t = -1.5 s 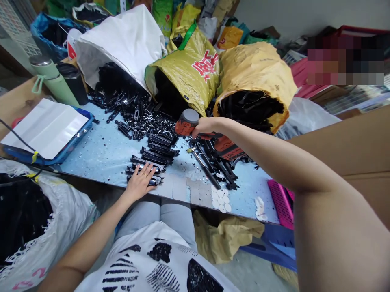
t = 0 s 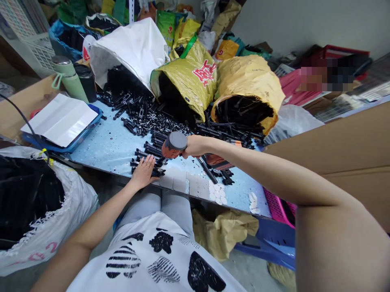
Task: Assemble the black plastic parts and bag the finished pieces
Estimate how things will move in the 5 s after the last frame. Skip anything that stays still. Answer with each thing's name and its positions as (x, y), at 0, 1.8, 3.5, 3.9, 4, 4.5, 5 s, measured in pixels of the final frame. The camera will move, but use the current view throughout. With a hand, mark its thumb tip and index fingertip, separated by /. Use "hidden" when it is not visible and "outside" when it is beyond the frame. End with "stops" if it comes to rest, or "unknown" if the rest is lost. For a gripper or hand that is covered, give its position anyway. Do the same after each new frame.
orange cordless drill: (186, 148) (267, 183) (267, 183) hidden hidden hidden hidden
bunch of assembled black plastic parts: (154, 157) (154, 157) (146, 176) (131, 181) (113, 173) outside outside
left hand: (159, 177)/(155, 160) (117, 150)/(114, 146) (135, 178)/(138, 177) (118, 180)/(123, 178) (96, 175)/(105, 172) outside (45, 216)/(47, 211)

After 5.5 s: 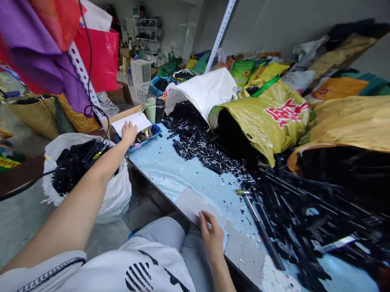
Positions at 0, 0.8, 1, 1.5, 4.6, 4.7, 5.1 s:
smartphone: hidden hidden hidden hidden (140, 129) (140, 127) (161, 145)
left hand: (136, 133)/(136, 126) (132, 129)/(131, 129) (133, 129)/(131, 127) (138, 130)/(136, 127) (137, 128)/(134, 128) (136, 124)/(134, 124) (152, 138)/(151, 144)
right hand: (200, 216)/(200, 213) (210, 224)/(211, 222) stops

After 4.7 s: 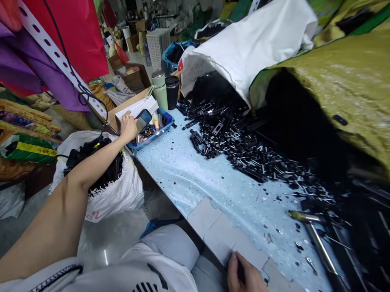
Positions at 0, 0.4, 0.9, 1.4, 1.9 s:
smartphone: (143, 120) (157, 151) (183, 226) (180, 224) (174, 208)
left hand: (137, 118)/(136, 118) (140, 143)/(144, 150) (167, 218)/(166, 217) (162, 206)/(187, 213) (157, 196)/(185, 204)
right hand: (239, 258)/(241, 257) (207, 235)/(210, 210) (208, 261)/(210, 231) (211, 256)/(201, 228) (178, 281)/(175, 239)

